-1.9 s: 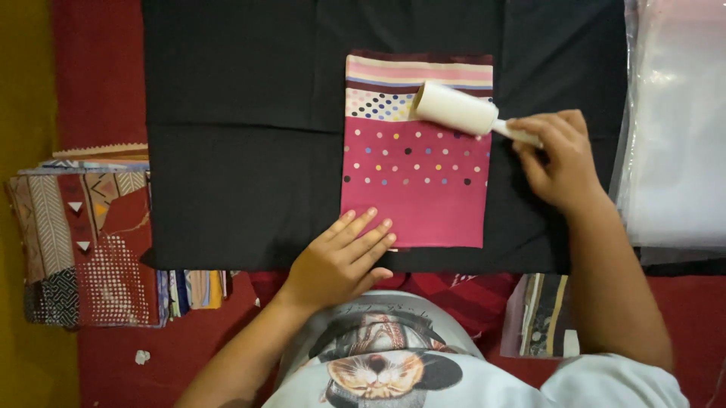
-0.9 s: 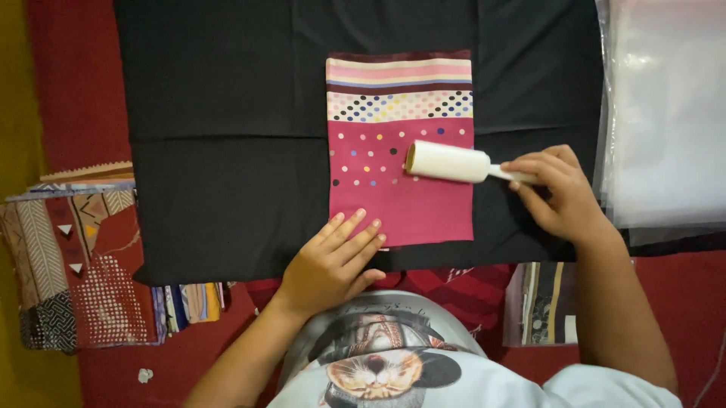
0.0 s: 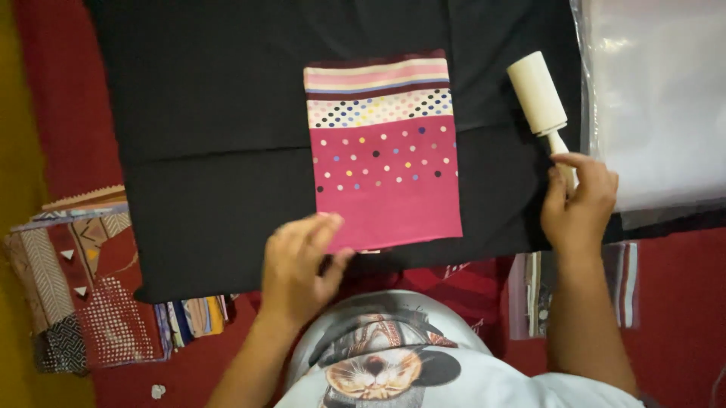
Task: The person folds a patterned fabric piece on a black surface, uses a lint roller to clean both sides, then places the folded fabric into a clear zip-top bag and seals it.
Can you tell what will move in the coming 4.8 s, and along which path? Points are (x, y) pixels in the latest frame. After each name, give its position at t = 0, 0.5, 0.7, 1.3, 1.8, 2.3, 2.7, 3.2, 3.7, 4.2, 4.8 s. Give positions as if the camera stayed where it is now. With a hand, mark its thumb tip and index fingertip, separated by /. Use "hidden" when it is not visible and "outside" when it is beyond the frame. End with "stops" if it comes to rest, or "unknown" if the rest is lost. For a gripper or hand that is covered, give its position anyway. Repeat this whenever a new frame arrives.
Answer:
white lint roller: (544, 113) (538, 130) (536, 131) stops
folded pink polka-dot fabric: (383, 152) (383, 152) (383, 152) (382, 151) (388, 168) stops
clear zip-top bag: (660, 102) (660, 102) (660, 102) (660, 102) (660, 102) (660, 102) (664, 92) (663, 80) (420, 136) (364, 135) (339, 150)
left hand: (348, 251)/(337, 221) (331, 227)/(294, 178) (329, 230)/(287, 175) (332, 225)/(279, 167) (329, 240)/(289, 184) (329, 246)/(327, 210) (331, 247)/(331, 214) (373, 239)/(368, 208) (353, 93)/(355, 71) (274, 115)/(232, 73) (218, 221)/(181, 211)
right hand: (559, 171)/(556, 160) (518, 190)/(527, 172) (511, 194)/(524, 175) (446, 207)/(474, 180) (458, 225)/(491, 195) (589, 173)/(602, 165) (614, 156)/(616, 145) (628, 116)/(626, 114) (362, 227)/(363, 221) (386, 249)/(400, 253) (449, 97)/(448, 101)

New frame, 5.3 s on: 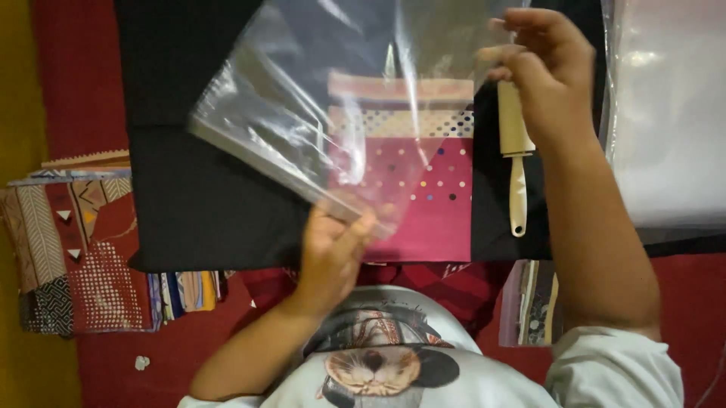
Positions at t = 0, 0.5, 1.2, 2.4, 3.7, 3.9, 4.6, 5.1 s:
white lint roller: (516, 138) (516, 138) (628, 132) (687, 130) stops
clear zip-top bag: (357, 85) (393, 90) (432, 87) (414, 93) (399, 90) (398, 91) (402, 89) (410, 83)
left hand: (370, 219)/(359, 203) (445, 220)/(453, 208) (419, 198)/(421, 188) (363, 199)/(361, 185) (377, 186)/(387, 169) (379, 187)/(388, 164) (398, 161)/(406, 157) (402, 145)/(417, 147)
right hand: (506, 53)/(506, 23) (496, 148)/(516, 123) (597, 192)/(616, 180) (424, 206)/(429, 195) (416, 183)/(411, 181) (403, 191)/(406, 191) (416, 180)/(423, 186) (447, 178)/(455, 155)

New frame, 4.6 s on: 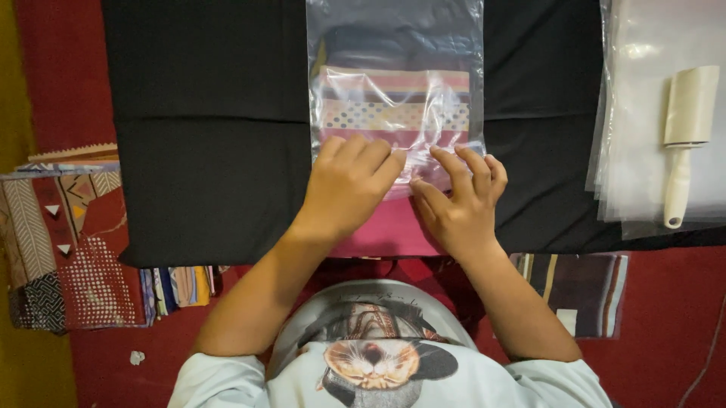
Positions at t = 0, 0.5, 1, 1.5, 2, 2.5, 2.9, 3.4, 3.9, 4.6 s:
clear zip-top bag: (396, 86) (403, 80) (405, 81) (411, 83) (414, 69) (402, 53) (400, 23) (400, 19) (406, 14) (400, 17)
left hand: (393, 159)/(401, 155) (397, 144)/(412, 146) (368, 177)/(361, 184) (351, 157)/(353, 158) (333, 147)/(348, 129) (320, 113)/(340, 82) (326, 49)/(340, 35) (327, 39)/(340, 33) (333, 23)/(343, 9) (326, 53)/(333, 47)
right hand: (412, 179)/(419, 185) (443, 177)/(451, 153) (468, 163)/(490, 127) (445, 166)/(457, 148) (461, 152)/(467, 142) (483, 118)/(471, 102) (466, 52)/(459, 48) (472, 42)/(462, 42) (471, 35)/(462, 33) (481, 58)/(463, 54)

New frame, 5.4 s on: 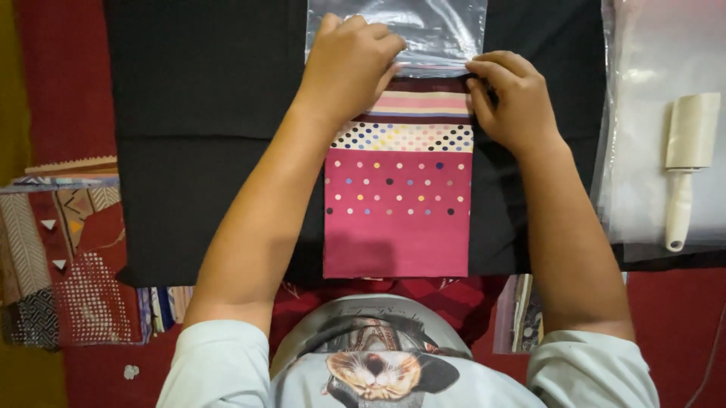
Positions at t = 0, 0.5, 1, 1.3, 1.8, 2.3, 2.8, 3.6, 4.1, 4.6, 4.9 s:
clear zip-top bag: (414, 32) (428, 30) (437, 31) (440, 31) (415, 23) (422, 34) (404, 37) (406, 35) (400, 28) stops
left hand: (396, 65)/(393, 55) (406, 52)/(408, 62) (408, 55)/(413, 64) (413, 52)/(418, 54) (420, 66)/(403, 81) (384, 64)/(403, 51) (358, 72)/(363, 73) (330, 72)/(328, 70) (325, 75)/(323, 75) stops
right hand: (473, 81)/(469, 64) (476, 78)/(476, 61) (457, 98)/(478, 96) (459, 107)/(469, 112) (481, 85)/(464, 103) (481, 94)/(466, 102) (465, 83)/(462, 82) (401, 106)/(396, 103) (356, 90)/(354, 77) (372, 103)/(366, 101) (370, 106)/(353, 84)

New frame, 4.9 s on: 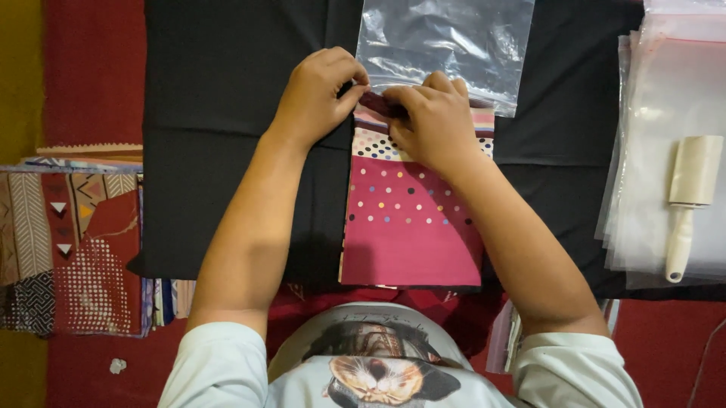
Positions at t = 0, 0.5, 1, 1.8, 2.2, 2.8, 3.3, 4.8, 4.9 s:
left hand: (362, 88)/(364, 85) (362, 93)/(365, 92) (364, 89)/(369, 86) (371, 85)/(357, 42) (374, 89)/(363, 43) (359, 93)/(370, 78) (356, 94)/(365, 81) (354, 99)/(352, 68) (357, 100)/(357, 81)
right hand: (401, 119)/(388, 97) (400, 110)/(401, 104) (402, 106)/(398, 97) (391, 93)/(404, 104) (384, 88)/(408, 105) (496, 103)/(494, 81) (506, 114)/(502, 88) (508, 124)/(508, 120) (507, 124)/(509, 118)

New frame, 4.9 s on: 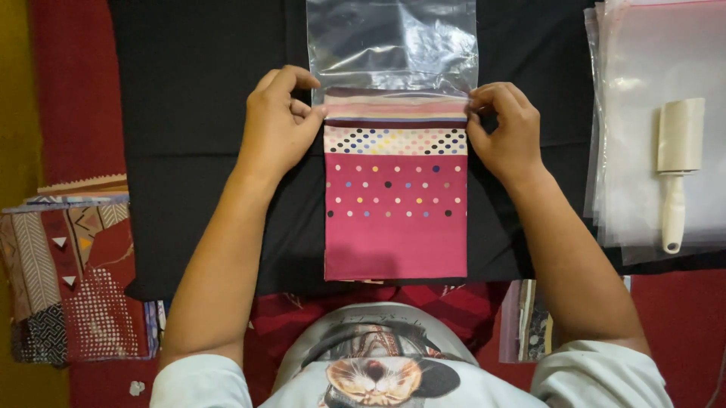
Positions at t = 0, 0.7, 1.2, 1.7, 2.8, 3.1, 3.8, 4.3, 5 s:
clear zip-top bag: (392, 54) (392, 64) (395, 75) (390, 77) (394, 80) (393, 81) (392, 85) (392, 93) (390, 106)
left hand: (322, 109)/(318, 91) (324, 121)/(309, 88) (319, 143)/(311, 114) (316, 153)/(318, 142) (314, 164)/(312, 161) (319, 168)/(318, 156) (322, 180)/(320, 165) (322, 193)/(321, 186) (320, 216)/(319, 211)
right hand: (476, 114)/(476, 108) (475, 115)/(496, 101) (477, 138)/(497, 113) (475, 142)/(485, 115) (473, 161)/(473, 162) (471, 161)/(465, 154) (469, 171)/(467, 171) (472, 186)/(468, 185) (470, 207)/(466, 208)

